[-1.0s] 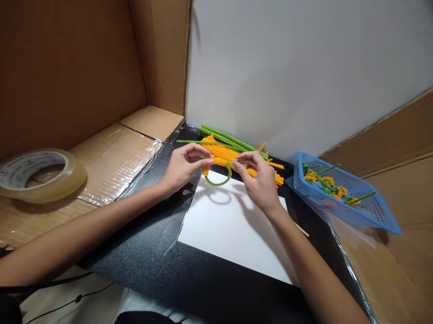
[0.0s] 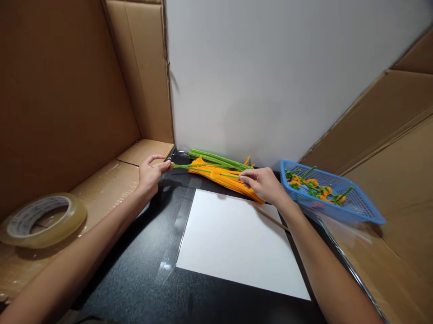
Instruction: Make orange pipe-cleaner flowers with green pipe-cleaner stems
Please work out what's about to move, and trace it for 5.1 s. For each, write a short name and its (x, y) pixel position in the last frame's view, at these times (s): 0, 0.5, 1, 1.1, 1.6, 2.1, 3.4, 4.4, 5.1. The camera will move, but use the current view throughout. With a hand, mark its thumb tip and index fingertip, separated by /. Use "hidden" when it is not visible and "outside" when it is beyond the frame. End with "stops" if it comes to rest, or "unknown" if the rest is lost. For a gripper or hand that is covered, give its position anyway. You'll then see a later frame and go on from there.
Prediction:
orange pipe-cleaner flower with green stem: (213, 174) (206, 195) (206, 196) (205, 195) (205, 195) (203, 203) (207, 200) (214, 189) (210, 199)
left hand: (172, 162)/(164, 158) (211, 199)/(214, 189) (213, 197)/(207, 194) (212, 196)/(206, 195) (208, 195)/(211, 190) (211, 194)/(206, 203) (212, 199)/(212, 197) (206, 189)/(205, 199) (206, 196)/(212, 188)
right hand: (241, 177)/(239, 184) (230, 184)/(226, 190) (221, 194)/(216, 199) (223, 194)/(218, 201) (220, 197)/(216, 202) (215, 199)/(216, 208) (215, 198)/(216, 203) (230, 187)/(229, 192) (225, 192)/(221, 196)

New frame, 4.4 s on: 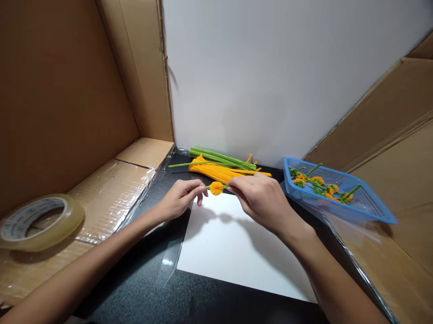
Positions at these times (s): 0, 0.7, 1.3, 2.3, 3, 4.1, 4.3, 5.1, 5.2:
orange pipe-cleaner flower with green stem: (216, 188) (212, 198) (204, 197) (206, 194) (199, 201) (198, 200) (203, 199) (208, 191) (207, 191)
left hand: (208, 188)/(206, 199) (208, 195)/(213, 187) (213, 192)/(210, 192) (208, 190)/(209, 187) (200, 194)/(203, 200) (198, 190)/(201, 196) (203, 192)/(204, 194) (214, 195)/(207, 188) (213, 193)/(207, 187)
right hand: (233, 185)/(231, 191) (227, 191)/(223, 195) (214, 200)/(214, 212) (216, 192)/(214, 194) (214, 203)/(208, 208) (209, 206)/(206, 211) (202, 208)/(210, 203) (210, 202)/(213, 202) (209, 200)/(211, 200)

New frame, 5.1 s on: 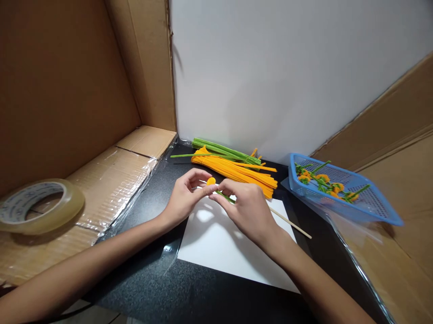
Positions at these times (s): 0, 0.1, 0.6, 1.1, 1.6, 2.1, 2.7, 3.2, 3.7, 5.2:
orange pipe-cleaner flower with green stem: (212, 184) (211, 183) (213, 186) (213, 190) (213, 187) (214, 186) (209, 191) (210, 193) (209, 183) (211, 182)
left hand: (218, 188)/(211, 180) (217, 186)/(211, 179) (216, 193)/(212, 185) (216, 196)/(213, 188) (216, 190)/(214, 184) (220, 191)/(216, 188) (212, 196)/(216, 195) (214, 198)/(214, 203) (213, 182)/(210, 184) (216, 187)/(210, 177)
right hand: (213, 194)/(216, 195) (212, 193)/(214, 193) (220, 191)/(218, 195) (220, 192)/(218, 197) (218, 192)/(220, 192) (221, 194)/(222, 199) (224, 192)/(225, 195) (239, 185)/(239, 190) (239, 169)/(236, 168) (217, 186)/(210, 180)

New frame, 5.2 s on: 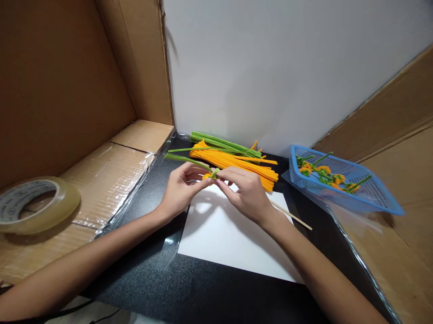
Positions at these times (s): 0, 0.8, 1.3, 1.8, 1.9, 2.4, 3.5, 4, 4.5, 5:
orange pipe-cleaner flower with green stem: (210, 176) (212, 177) (211, 177) (216, 187) (215, 187) (212, 195) (214, 184) stops
left hand: (215, 181)/(209, 171) (214, 177)/(204, 165) (217, 178)/(219, 180) (219, 183)/(219, 193) (220, 186)/(219, 197) (216, 196)/(215, 202) (216, 187)/(210, 188) (212, 180)/(211, 175) (217, 181)/(210, 179) (219, 187)/(212, 184)
right hand: (216, 180)/(209, 174) (212, 180)/(212, 179) (217, 177)/(214, 183) (217, 186)/(211, 191) (217, 188)/(212, 193) (213, 194)/(210, 202) (213, 186)/(215, 182) (216, 180)/(212, 178) (219, 182)/(212, 179) (221, 184)/(212, 181)

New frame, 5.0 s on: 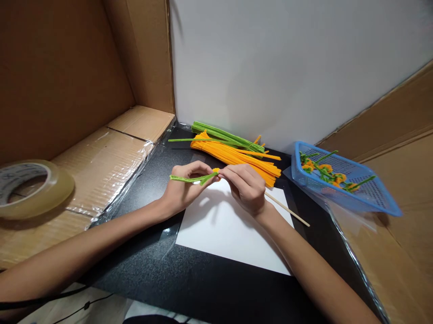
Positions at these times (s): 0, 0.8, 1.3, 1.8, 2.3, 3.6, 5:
left hand: (221, 180)/(213, 176) (215, 173)/(213, 170) (215, 173)/(211, 173) (220, 176)/(213, 174) (213, 179)/(212, 177) (220, 178)/(210, 175) (213, 172)/(206, 175)
right hand: (222, 177)/(214, 174) (221, 170)/(218, 171) (217, 169)/(218, 173) (224, 179)/(216, 178) (221, 173)/(219, 180) (221, 171)/(220, 175) (218, 168)/(214, 171)

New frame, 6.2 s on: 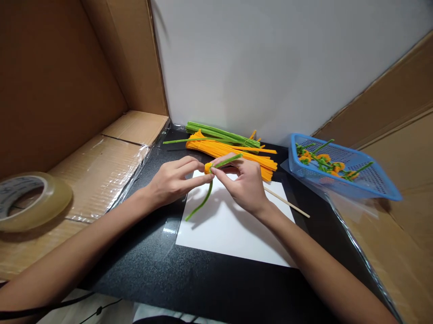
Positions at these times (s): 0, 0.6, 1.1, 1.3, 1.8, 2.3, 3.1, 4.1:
left hand: (201, 178)/(216, 178) (208, 180)/(210, 177) (210, 177)/(209, 174) (211, 178)/(208, 165) (210, 175)/(206, 169) (212, 178)/(213, 177) (214, 174)/(210, 171) (214, 172)/(212, 173)

